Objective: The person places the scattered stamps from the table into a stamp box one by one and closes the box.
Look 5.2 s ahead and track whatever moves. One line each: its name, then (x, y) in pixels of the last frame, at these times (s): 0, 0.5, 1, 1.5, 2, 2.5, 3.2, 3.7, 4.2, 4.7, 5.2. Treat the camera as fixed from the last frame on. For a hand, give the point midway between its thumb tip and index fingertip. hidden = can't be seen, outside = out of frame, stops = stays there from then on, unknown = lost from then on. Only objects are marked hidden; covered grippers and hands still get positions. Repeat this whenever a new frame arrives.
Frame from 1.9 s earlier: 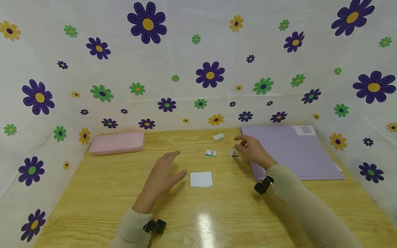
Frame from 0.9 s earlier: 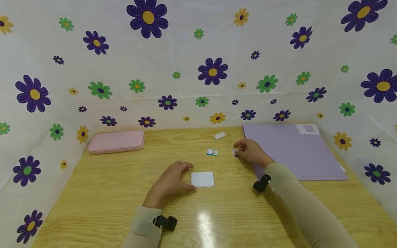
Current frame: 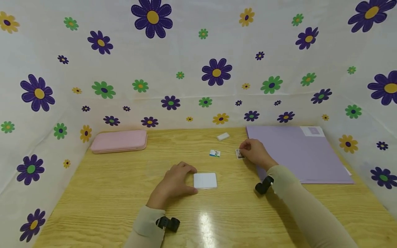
brown picture stamp: (239, 154) (238, 155) (232, 157) (226, 160) (219, 164) (208, 169) (199, 178) stops
right hand: (240, 149) (240, 150) (234, 151) (228, 155) (220, 158) (210, 164) (202, 171) (201, 174) (200, 174) (200, 174) (203, 168)

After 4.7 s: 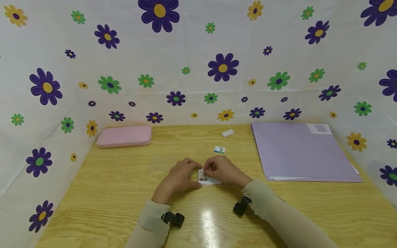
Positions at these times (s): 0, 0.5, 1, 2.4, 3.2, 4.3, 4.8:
white and blue-green stamp: (220, 149) (220, 149) hidden (219, 150) (220, 149) (219, 154) (219, 160)
right hand: (205, 171) (208, 165) (216, 152) (223, 147) (224, 148) (223, 151) (222, 156)

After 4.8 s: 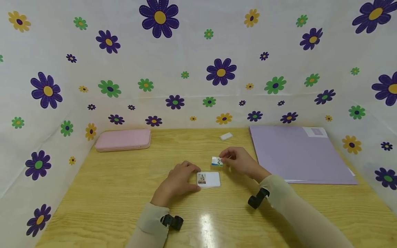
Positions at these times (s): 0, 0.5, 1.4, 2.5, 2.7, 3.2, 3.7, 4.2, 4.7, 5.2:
white and blue-green stamp: (217, 162) (215, 168) (212, 177) (211, 177) (211, 177) (211, 177) (212, 181) stops
left hand: (202, 177) (202, 177) (202, 177) (201, 177) (201, 177) (201, 177) (200, 175) (190, 168) (177, 161) (163, 160)
right hand: (221, 158) (219, 165) (215, 172) (214, 174) (214, 173) (214, 172) (211, 166) (205, 160) (193, 156) (179, 158)

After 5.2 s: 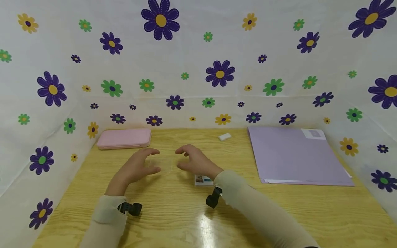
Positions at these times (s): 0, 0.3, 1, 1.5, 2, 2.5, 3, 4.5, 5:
clear plastic box lid: (161, 165) (161, 165) (161, 165) (161, 165) (162, 166) (165, 165) (172, 166) (202, 173) (206, 176)
left hand: (162, 159) (159, 159) (157, 162) (158, 163) (159, 164) (161, 164) (167, 164) (197, 170) (201, 173)
right hand: (178, 157) (175, 158) (170, 161) (169, 164) (170, 164) (174, 162) (180, 163) (209, 170) (213, 174)

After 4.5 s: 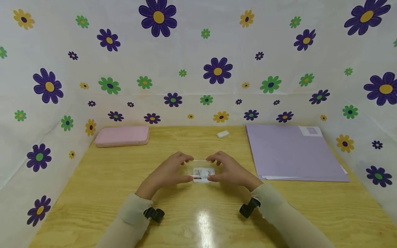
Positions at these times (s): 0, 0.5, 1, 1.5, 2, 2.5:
left hand: (195, 167) (199, 170) (199, 173) stops

